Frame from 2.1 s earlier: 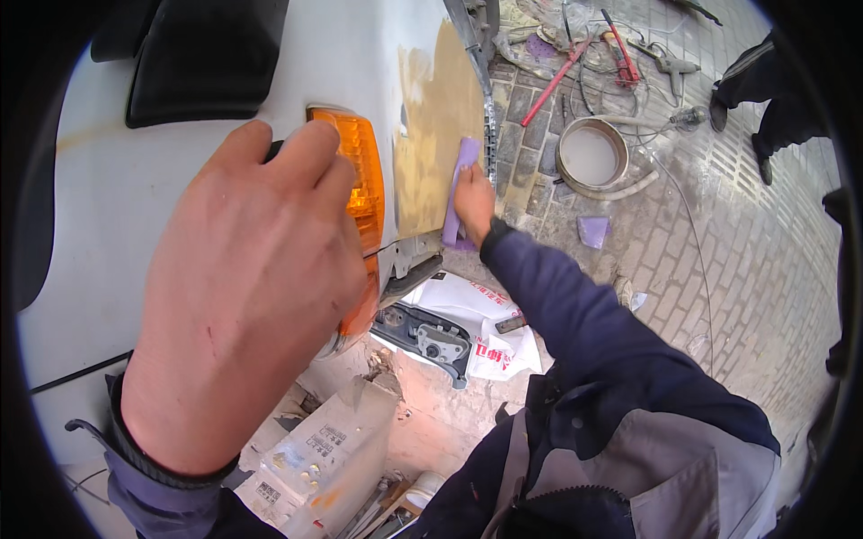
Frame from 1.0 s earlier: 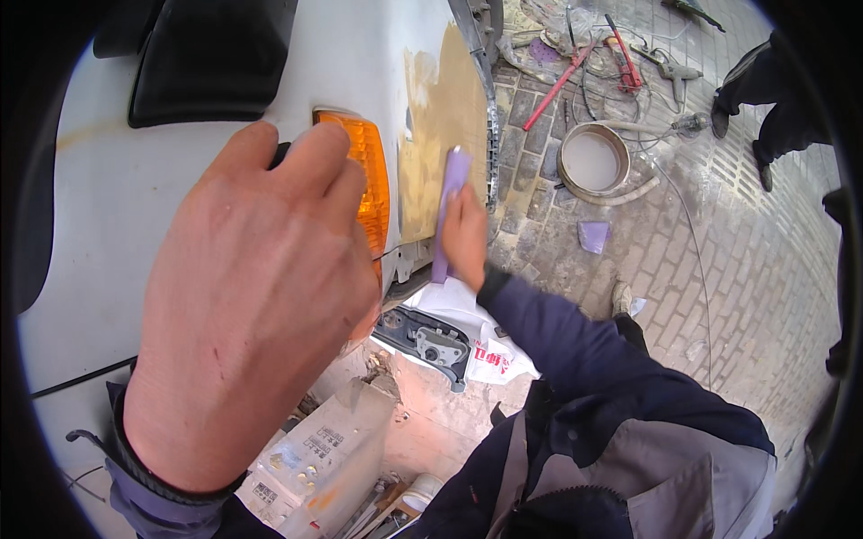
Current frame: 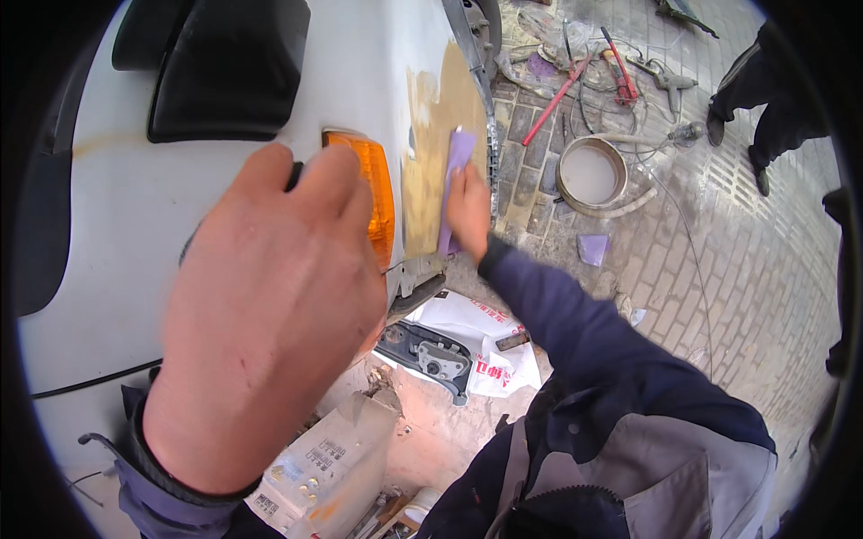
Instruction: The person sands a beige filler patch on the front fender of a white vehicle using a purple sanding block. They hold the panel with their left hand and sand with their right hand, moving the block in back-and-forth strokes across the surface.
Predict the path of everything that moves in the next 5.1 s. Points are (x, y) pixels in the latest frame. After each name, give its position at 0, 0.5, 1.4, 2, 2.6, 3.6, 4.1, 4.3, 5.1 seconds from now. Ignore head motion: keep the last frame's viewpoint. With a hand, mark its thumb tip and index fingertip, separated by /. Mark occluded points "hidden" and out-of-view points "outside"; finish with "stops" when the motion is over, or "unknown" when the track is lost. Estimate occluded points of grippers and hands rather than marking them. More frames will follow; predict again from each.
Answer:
purple sandpaper-wrapped sanding block: (454, 189) (441, 226) (444, 217) (456, 164) (444, 228) (616, 242) (651, 218) (662, 191) (637, 206)
dark gray cloth: (293, 177) (204, 241) (211, 237) (203, 235) (214, 238) (240, 48) (363, 116) (383, 111) (539, 226)
left hand: (315, 269)/(313, 257) (308, 272)/(308, 258) (315, 270)/(310, 262) (315, 267)/(309, 255) (322, 264)/(317, 254) (336, 140)/(326, 142) (415, 154)/(408, 142) (426, 146)/(416, 138) (534, 236)/(534, 224)
right hand: (457, 175)/(456, 179) (448, 189)/(450, 183) (453, 179)/(457, 178) (454, 161)/(454, 168) (451, 193)/(454, 186) (630, 221)/(626, 203) (657, 194)/(645, 197) (662, 167)/(652, 172) (639, 185)/(628, 193)

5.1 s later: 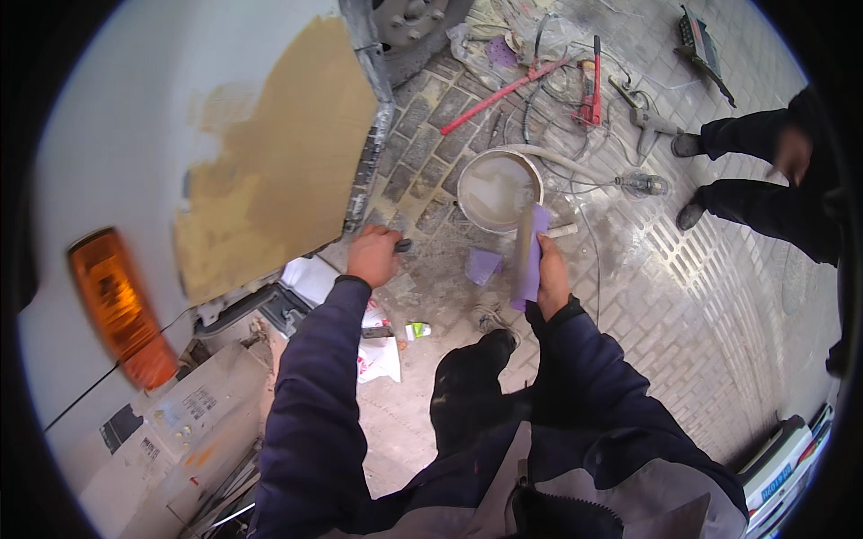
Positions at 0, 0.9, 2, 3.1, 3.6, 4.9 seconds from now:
purple sandpaper-wrapped sanding block: (529, 256) (568, 204) (292, 162) (299, 174) (302, 197) (328, 129)
dark gray cloth: (402, 245) hidden (160, 255) (183, 241) (195, 245) (206, 244)
left hand: (392, 256)/(398, 241) (500, 217)/(499, 203) (210, 258)/(191, 236) (207, 256)/(189, 232) (207, 257)/(192, 237) (208, 255)/(193, 240)
right hand: (541, 233)/(525, 237) (592, 184)/(565, 173) (282, 158)/(293, 109) (290, 172)/(300, 132) (294, 192)/(299, 155) (316, 124)/(318, 108)

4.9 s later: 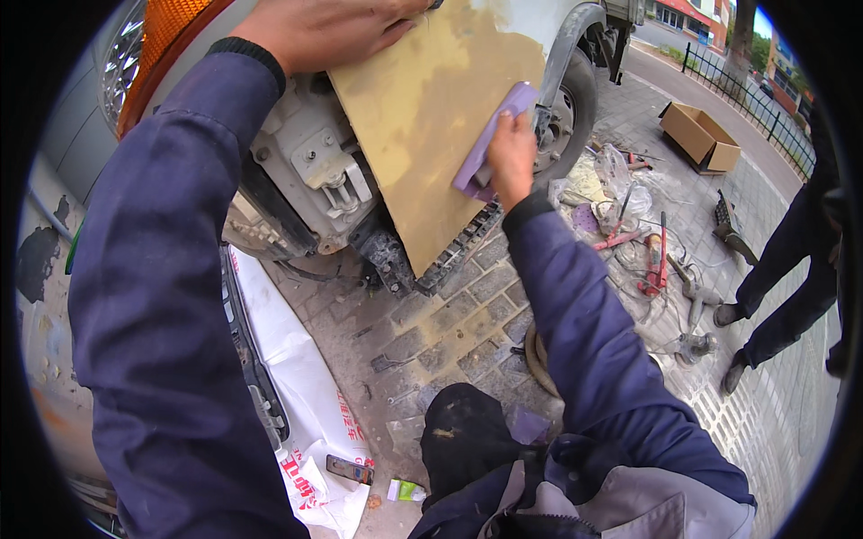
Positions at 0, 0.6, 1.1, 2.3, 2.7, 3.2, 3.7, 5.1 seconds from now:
purple sandpaper-wrapped sanding block: (492, 139) (444, 172) (441, 184) (441, 153) (417, 177) (404, 132) (410, 155) (433, 198)
right hand: (498, 116)/(492, 119) (450, 154)/(476, 131) (444, 166)/(473, 142) (433, 161)/(463, 126) (409, 178)/(434, 140) (404, 160)/(425, 122) (406, 172)/(421, 139) (435, 157)/(449, 137)

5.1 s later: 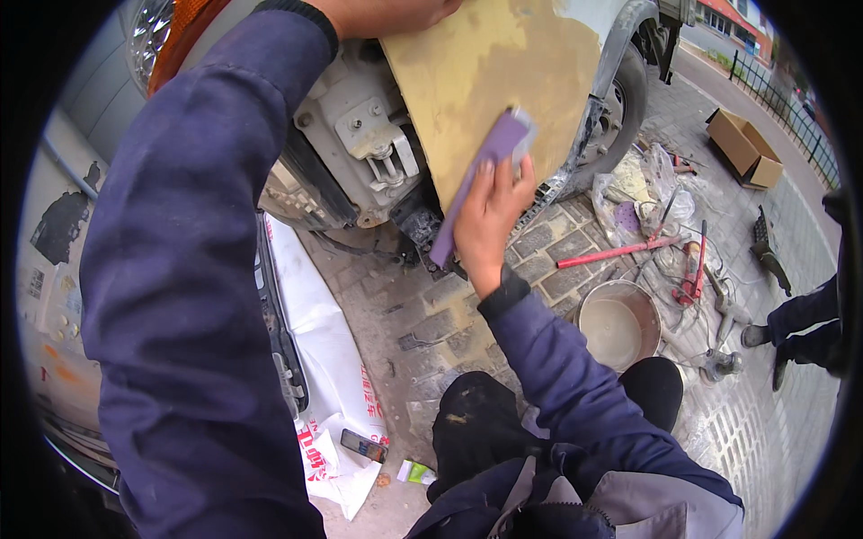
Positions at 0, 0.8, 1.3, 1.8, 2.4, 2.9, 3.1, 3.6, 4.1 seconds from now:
purple sandpaper-wrapped sanding block: (481, 179) (480, 204) (488, 208) (503, 193) (444, 220) (442, 223) (500, 191) (510, 189) (520, 195)
right hand: (486, 137)/(501, 118) (481, 167)/(510, 144) (491, 181)/(520, 169) (507, 182)/(516, 177) (460, 205)/(491, 187) (467, 205)/(481, 195) (508, 178)/(507, 177) (518, 177)/(515, 176) (522, 183)/(513, 189)

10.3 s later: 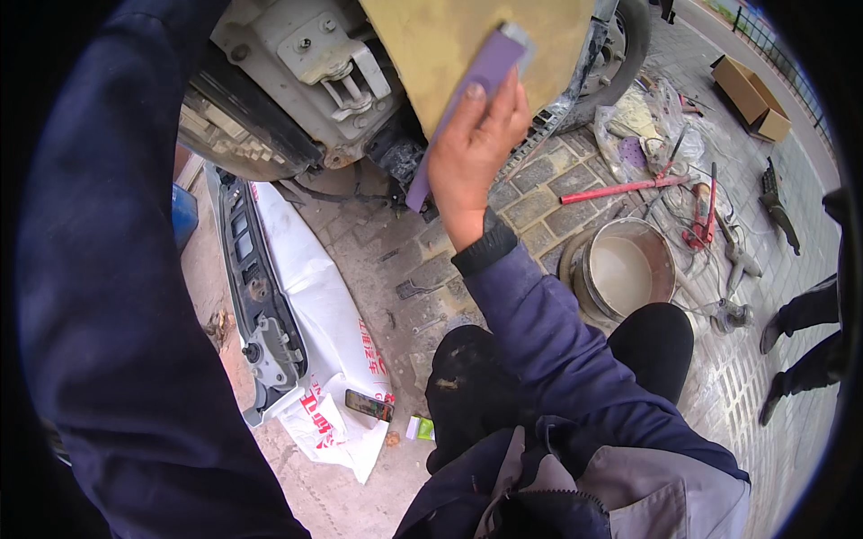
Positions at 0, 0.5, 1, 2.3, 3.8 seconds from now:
purple sandpaper-wrapped sanding block: (468, 108) (461, 105) (468, 127) (523, 94) (537, 92)
right hand: (466, 123)/(506, 101) (456, 125)/(491, 98) (467, 119)/(498, 95) (531, 74)/(526, 79) (545, 72)/(537, 82)

